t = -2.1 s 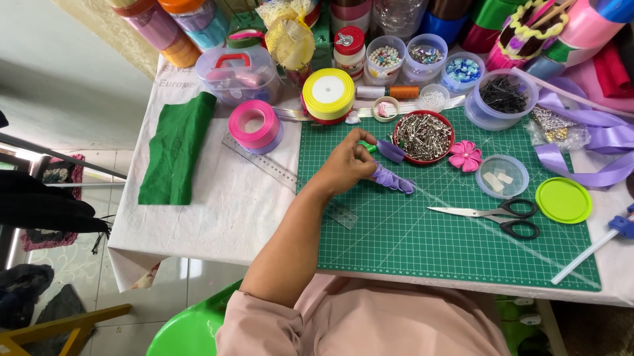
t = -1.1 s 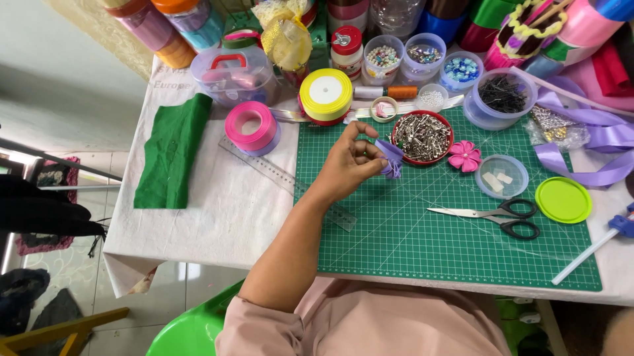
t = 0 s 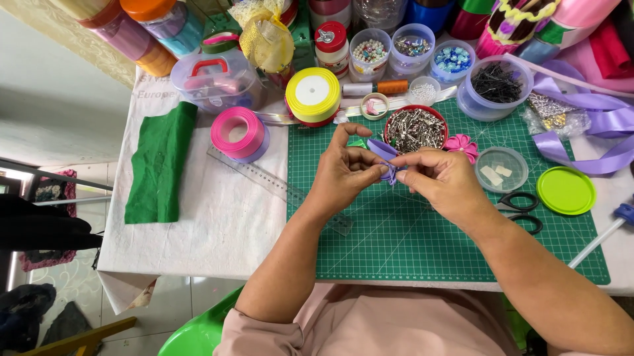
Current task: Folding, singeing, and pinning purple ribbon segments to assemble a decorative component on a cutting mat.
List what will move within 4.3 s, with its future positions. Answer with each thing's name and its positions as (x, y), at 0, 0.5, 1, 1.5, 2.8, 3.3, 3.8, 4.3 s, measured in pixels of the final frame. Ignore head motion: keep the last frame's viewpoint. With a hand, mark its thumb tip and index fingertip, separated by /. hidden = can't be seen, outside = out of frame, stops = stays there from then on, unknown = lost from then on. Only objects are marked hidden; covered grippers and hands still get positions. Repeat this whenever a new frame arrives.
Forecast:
left hand: (384, 170)/(371, 134) (382, 167)/(370, 135) (381, 166)/(369, 133) (380, 165)/(371, 134) (379, 162)/(355, 126) (379, 161)/(352, 125) (380, 161)/(353, 124) (380, 164)/(362, 128)
right hand: (397, 178)/(391, 161) (398, 175)/(389, 160) (401, 173)/(390, 159) (399, 172)/(390, 159) (397, 164)/(388, 154) stops

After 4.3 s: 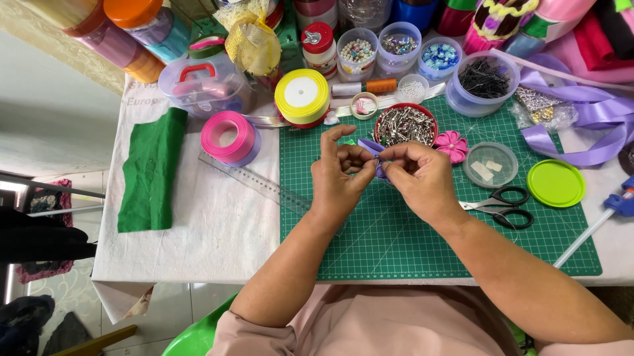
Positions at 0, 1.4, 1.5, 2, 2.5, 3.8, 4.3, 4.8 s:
gathered purple ribbon petals: (379, 168) (383, 185) (382, 185) (382, 184) (385, 187) (383, 182) (378, 175) (379, 174)
left hand: (370, 163)/(350, 129) (379, 171)/(375, 162) (379, 171)/(375, 161) (379, 171)/(376, 161) (379, 172)/(376, 162) (377, 173)/(367, 131) (375, 171)/(363, 128) (375, 171)/(357, 123)
right hand: (384, 167)/(380, 156) (383, 171)/(379, 164) stops

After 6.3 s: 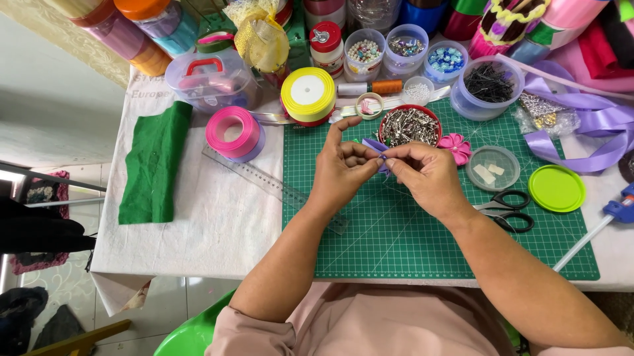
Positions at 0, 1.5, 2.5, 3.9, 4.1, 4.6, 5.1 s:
gathered purple ribbon petals: (383, 165) (377, 167) (380, 169) (385, 175) (387, 179) (395, 175) (396, 195)
left hand: (378, 162)/(357, 119) (373, 158)/(355, 125) (374, 159)/(356, 125) (389, 168)/(364, 119) (391, 173)/(371, 119) (392, 158)/(397, 154) (388, 154)/(396, 166)
right hand: (390, 163)/(381, 153) (387, 163)/(382, 160) (388, 164)/(384, 161) (385, 164)/(383, 156) (388, 164)/(385, 163) (398, 150)/(397, 153) (400, 153)/(401, 156)

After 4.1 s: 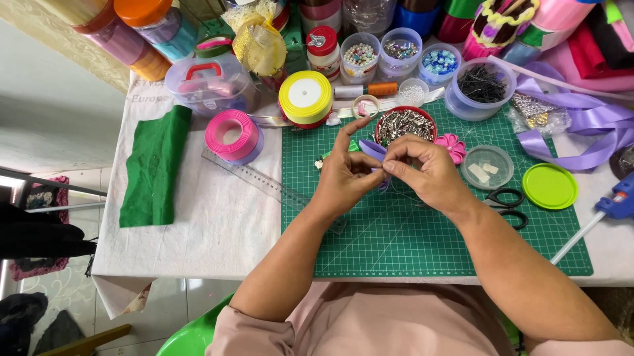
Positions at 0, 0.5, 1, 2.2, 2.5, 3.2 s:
gathered purple ribbon petals: (383, 178) (391, 174) (393, 194) (348, 182) (344, 169) (349, 158)
left hand: (388, 173)/(367, 120) (388, 158)/(393, 154) (385, 154)/(392, 166) (365, 151)/(362, 156) (347, 131)/(350, 140) (330, 126)/(342, 128)
right hand: (385, 163)/(381, 163) (394, 150)/(393, 153) (396, 153)/(396, 155) unknown

